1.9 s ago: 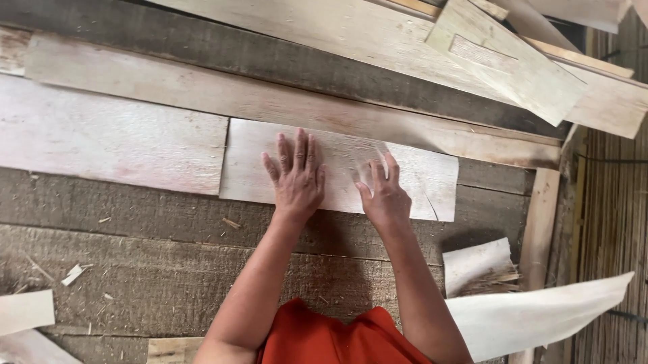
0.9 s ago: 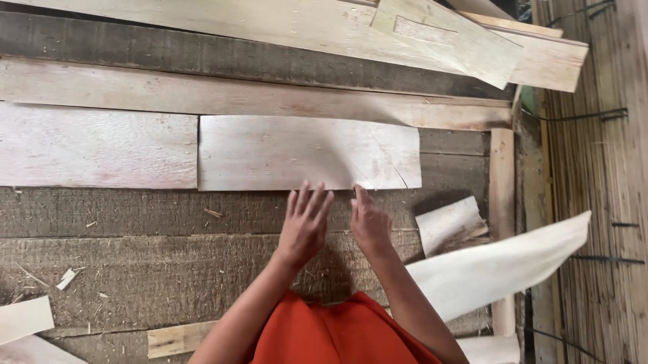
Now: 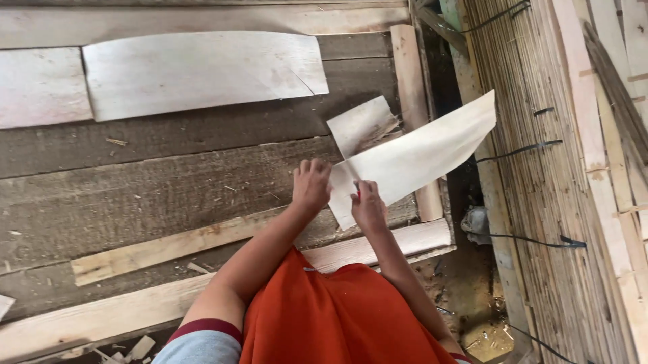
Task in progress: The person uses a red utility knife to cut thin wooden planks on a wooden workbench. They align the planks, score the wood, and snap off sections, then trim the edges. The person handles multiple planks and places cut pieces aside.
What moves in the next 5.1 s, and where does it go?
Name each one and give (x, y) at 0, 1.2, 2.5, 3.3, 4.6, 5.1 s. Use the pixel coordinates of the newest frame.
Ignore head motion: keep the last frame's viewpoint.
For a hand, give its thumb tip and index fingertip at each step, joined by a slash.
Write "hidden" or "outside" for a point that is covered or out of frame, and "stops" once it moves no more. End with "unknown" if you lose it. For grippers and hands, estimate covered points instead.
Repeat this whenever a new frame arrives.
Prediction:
red utility knife: (358, 190) (300, 227) hidden hidden (402, 162) (415, 179)
pale veneer plank with dark knot: (417, 162) (271, 150) (400, 107) (470, 96) (458, 83) (448, 91)
narrow tan wooden strip: (187, 243) (187, 243) (187, 243) (187, 243) (349, 130) (310, 174)
small splintered veneer scrap: (363, 126) (363, 126) (366, 163) (448, 147) (448, 147) hidden
left hand: (330, 189)/(330, 167) (173, 192)/(163, 181) (296, 158)/(289, 147) (358, 139)/(346, 124) (348, 125)/(336, 112) (352, 120)/(340, 108)
right hand: (353, 196)/(355, 185) (278, 210)/(276, 204) (381, 150)/(393, 140) (332, 196)/(330, 183) (395, 174)/(393, 157) (407, 155)/(404, 141)

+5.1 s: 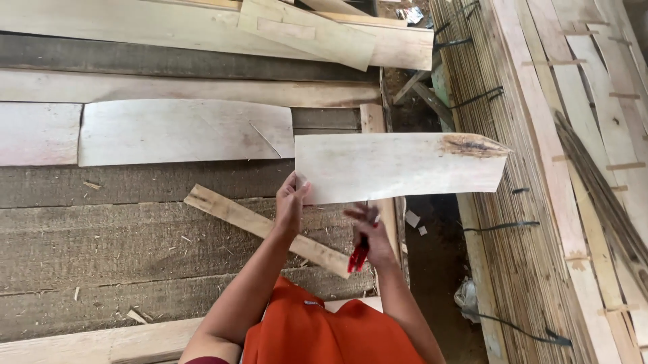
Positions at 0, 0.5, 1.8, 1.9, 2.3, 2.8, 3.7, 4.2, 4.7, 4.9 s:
red utility knife: (360, 248) (356, 207) (379, 200) (378, 198) (376, 190) (376, 184) (376, 186) (360, 248) (355, 226) (353, 218)
pale veneer plank with dark knot: (400, 166) (386, 152) stops
narrow tan wooden strip: (267, 230) (267, 230) (267, 230) (267, 230) (267, 230) (267, 230) (267, 230) (266, 228) (276, 215) (319, 191)
left hand: (307, 183)/(301, 171) (307, 173)/(293, 161) (363, 185)/(353, 152) (362, 187)/(353, 152) (361, 187)/(354, 152) (359, 187)/(355, 152) (354, 174)/(351, 152) (339, 175)/(347, 157) (340, 179)/(343, 166) (344, 173)/(344, 162)
right hand: (353, 222)/(355, 209) (361, 177)/(362, 184) (368, 190)/(375, 190) (369, 189)/(376, 189) (368, 188)/(379, 183) (367, 182)/(379, 177) (371, 188)/(378, 184) (310, 247)/(318, 233) (315, 246)/(321, 244) (338, 224)/(340, 217)

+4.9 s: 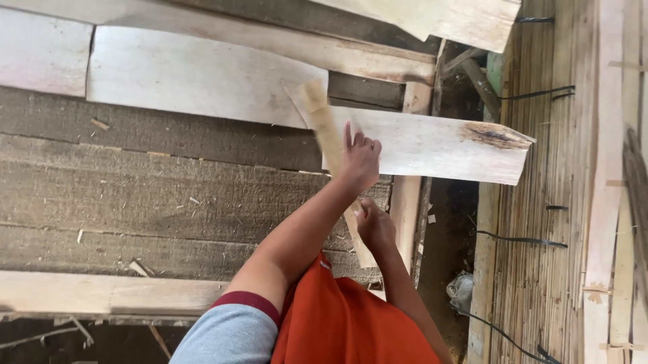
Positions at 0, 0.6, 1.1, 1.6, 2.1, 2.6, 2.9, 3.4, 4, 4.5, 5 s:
red utility knife: (372, 211) (371, 184) (398, 210) (429, 240) (429, 235) (432, 234) (430, 235) (422, 237) stops
narrow tan wooden strip: (341, 174) (360, 150) (394, 149) (395, 163) (396, 160) (399, 160) (399, 160) (398, 154) stops
left hand: (374, 161)/(375, 149) (371, 154)/(379, 136) (359, 167)/(373, 144) (381, 156)/(388, 133) (392, 150)/(395, 130) (392, 149)/(396, 128) (394, 151)/(396, 128) stops
right hand: (355, 214)/(358, 206) (362, 188)/(374, 163) (370, 178)/(396, 159) (373, 191)/(395, 164) (377, 189)/(400, 165) (380, 190)/(402, 165) (377, 193)/(400, 167) (381, 206)/(399, 178) stops

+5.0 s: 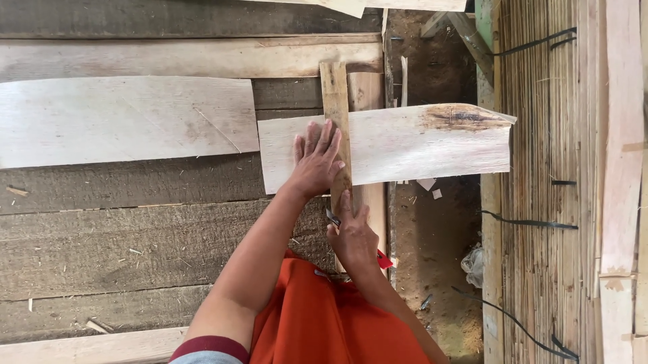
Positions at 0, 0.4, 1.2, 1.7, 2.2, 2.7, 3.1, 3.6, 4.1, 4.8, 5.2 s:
red utility knife: (381, 258) (380, 258) (364, 221) (367, 162) (360, 164) (359, 173) (359, 191) (358, 195) (368, 174) (362, 160) (362, 178)
left hand: (345, 165)/(340, 132) (348, 171)/(341, 133) (346, 168)/(339, 133) (346, 181)/(341, 136) (345, 175)/(341, 135) (343, 174)/(341, 134) (342, 173)/(341, 135) (348, 180)/(341, 133) (345, 179)/(341, 134) stops
right hand: (332, 227)/(348, 190) (332, 227)/(349, 191) (362, 187)/(363, 182) (360, 134)/(364, 140) (347, 130)/(353, 135) (338, 130)/(351, 141) (347, 167)/(350, 164) (353, 206)/(356, 203) (358, 154)/(363, 158) (347, 128)/(351, 129) (349, 158)/(354, 156)

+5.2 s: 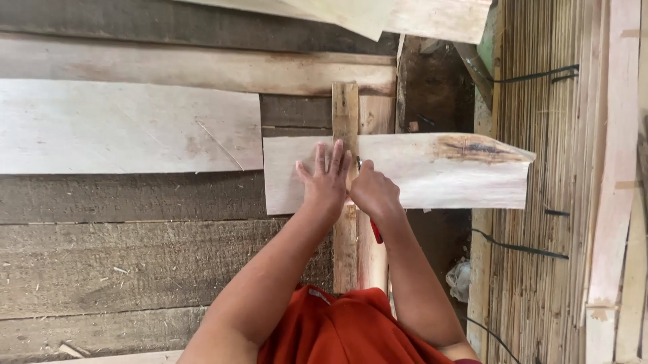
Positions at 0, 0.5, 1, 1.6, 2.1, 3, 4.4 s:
red utility knife: (370, 207) (368, 230) (376, 192) (369, 188) (370, 210) (366, 230) (367, 225)
left hand: (345, 201)/(348, 159) (352, 204)/(348, 156) (347, 202)/(348, 157) (348, 201)/(347, 157) (344, 195)/(349, 156) (349, 205)/(361, 165) (348, 196)/(361, 163)
right hand: (358, 187)/(361, 183) (364, 241)/(364, 239) (369, 170)/(373, 172) (355, 155)/(362, 156) (354, 186)/(361, 184) (364, 243)/(364, 234) (356, 198)/(362, 197)

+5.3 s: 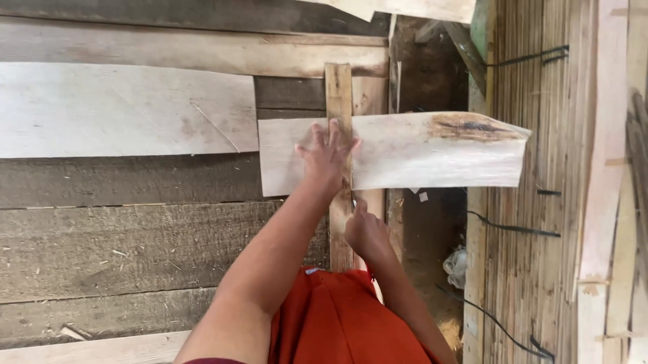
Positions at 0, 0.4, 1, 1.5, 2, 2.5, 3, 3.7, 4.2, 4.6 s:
red utility knife: (361, 233) (364, 204) (363, 212) (360, 226) (359, 208) (356, 180) (358, 199) (358, 209) (356, 183) (363, 207)
right hand: (350, 224)/(355, 217) (354, 186)/(359, 189) (351, 188)/(358, 184) (349, 225)/(356, 226) (348, 209)/(359, 204) (351, 181)/(357, 181) (344, 189)/(357, 187) (335, 200)/(358, 194) (351, 181)/(357, 182) (351, 185)/(356, 184)

